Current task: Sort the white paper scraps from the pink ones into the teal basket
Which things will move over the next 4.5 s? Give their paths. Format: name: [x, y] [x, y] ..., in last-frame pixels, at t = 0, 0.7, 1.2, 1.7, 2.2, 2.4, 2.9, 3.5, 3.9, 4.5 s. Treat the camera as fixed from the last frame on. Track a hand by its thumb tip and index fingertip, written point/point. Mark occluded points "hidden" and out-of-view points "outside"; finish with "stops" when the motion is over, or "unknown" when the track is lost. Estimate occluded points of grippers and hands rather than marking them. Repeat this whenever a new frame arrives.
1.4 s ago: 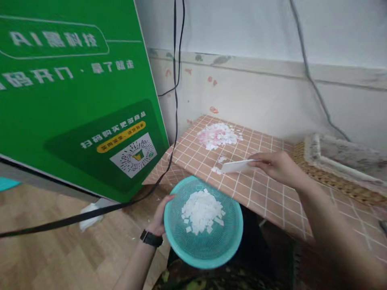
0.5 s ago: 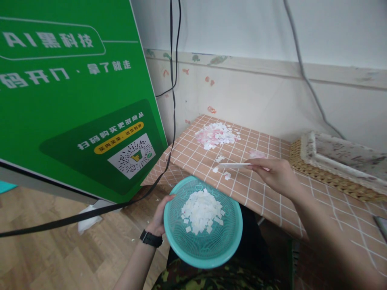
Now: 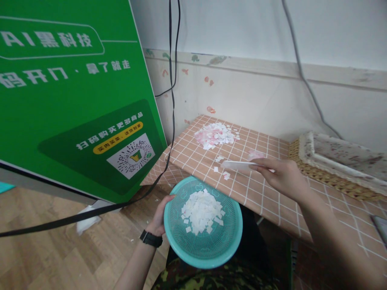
white scraper card: [238, 166] [231, 164] [236, 166] [234, 166] [231, 164] [232, 165] [238, 166] [237, 162] [237, 171] [235, 156]
right hand: [257, 167]/[251, 164] [248, 165]/[241, 163] [251, 165]/[247, 162] [247, 163]/[244, 162] [245, 163]/[240, 160] [247, 163]/[242, 161] [253, 164]/[248, 162] [249, 162]/[246, 159] [246, 168]/[244, 167] [245, 154]/[242, 151]

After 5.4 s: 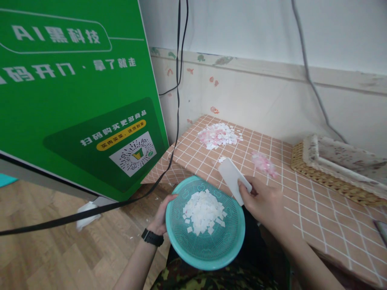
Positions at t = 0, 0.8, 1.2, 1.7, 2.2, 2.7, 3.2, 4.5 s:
teal mesh basket: [205, 224] [204, 224] [206, 225] [208, 226] [209, 225] [214, 227] [213, 225] [210, 222]
white scraper card: [234, 180] [227, 163] [235, 158] [244, 160] [240, 179] [254, 191] [254, 197] [222, 182]
small bunch of white paper scraps: [223, 162] [223, 162] [223, 162] [233, 174] [236, 181] [238, 190] [239, 201] hidden
left hand: [178, 197]/[182, 200] [177, 196]/[182, 199] [179, 197]/[183, 200] [181, 197]/[186, 200] [182, 197]/[187, 200] [186, 200]/[191, 203] [186, 202]/[194, 202] [183, 200]/[190, 201]
right hand: [242, 184]/[240, 180] [237, 162]/[235, 160] [247, 160]/[244, 158] [257, 164]/[252, 161] [260, 183]/[252, 180] [274, 202]/[265, 194] [274, 210]/[264, 201] [239, 200]/[229, 189]

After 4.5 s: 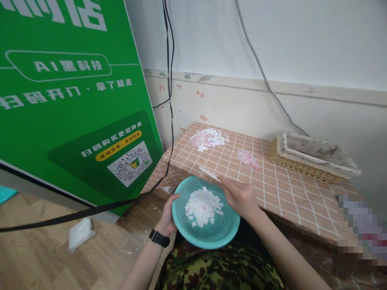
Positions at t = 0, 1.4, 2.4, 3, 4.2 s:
teal mesh basket: [206, 213] [237, 232] stops
white scraper card: [211, 174] [244, 141] [238, 147] [232, 141] [232, 145]
left hand: [180, 196]/[186, 197] [208, 209]/[216, 212] stops
right hand: [225, 187]/[217, 179] [252, 140]/[251, 139] [246, 144]/[242, 144] [242, 141]/[238, 139] [239, 144]/[236, 144]

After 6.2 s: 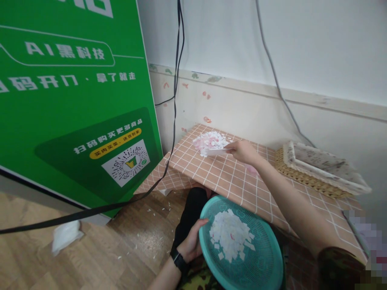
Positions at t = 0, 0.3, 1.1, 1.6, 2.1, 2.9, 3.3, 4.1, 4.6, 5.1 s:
white scraper card: [216, 151] [213, 153] [222, 151] [223, 152] [228, 153] [225, 149] [223, 151] [235, 159] stops
few white paper scraps: hidden hidden hidden [214, 157] [216, 159] [215, 158] [215, 158] [218, 161] [220, 164] [220, 164]
right hand: [229, 150]/[222, 149] [227, 152]/[221, 151] [232, 150]/[227, 147] [235, 149]/[228, 149] [238, 152]/[232, 149] [240, 149]/[233, 148] [236, 151]/[229, 148] [245, 160]/[240, 152] [243, 160]/[238, 153] [243, 160]/[238, 154]

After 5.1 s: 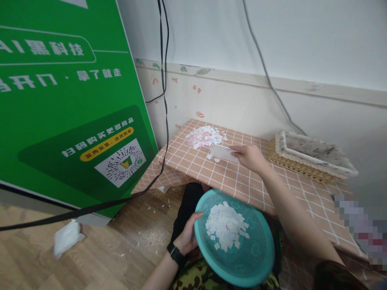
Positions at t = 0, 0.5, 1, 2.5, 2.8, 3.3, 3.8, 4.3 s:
teal mesh basket: [234, 238] [234, 238] [234, 238] [202, 217] [206, 207] [200, 209] stops
white scraper card: [225, 154] [225, 155] [224, 154] [217, 156] [223, 154] [227, 158] [229, 169] [223, 174]
few white paper scraps: [213, 158] [213, 159] [212, 159] [211, 161] [211, 165] [211, 165] [209, 171] [205, 177]
left hand: [203, 212]/[211, 216] [202, 213]/[210, 217] [202, 213]/[211, 217] [177, 198]/[183, 200] [184, 191]/[190, 190] [176, 202]/[181, 197] [172, 200]/[178, 196] [173, 199]/[180, 196]
right hand: [235, 152]/[230, 147] [235, 153]/[230, 148] [235, 152]/[230, 146] [227, 158]/[223, 156] [232, 156]/[235, 162] [234, 157]/[237, 151] [236, 166]/[237, 159] [232, 171]/[234, 164]

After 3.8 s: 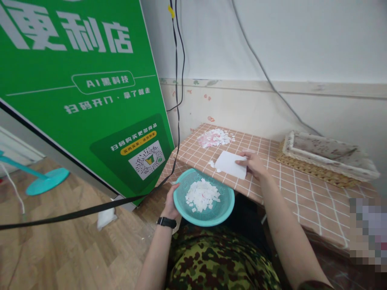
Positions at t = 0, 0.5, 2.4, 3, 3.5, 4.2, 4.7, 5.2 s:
teal mesh basket: [204, 197] [204, 197] [202, 198] [212, 209] [221, 219] [226, 218] stops
white scraper card: [231, 164] [225, 168] hidden hidden [216, 139] [216, 141] [216, 143] [213, 140]

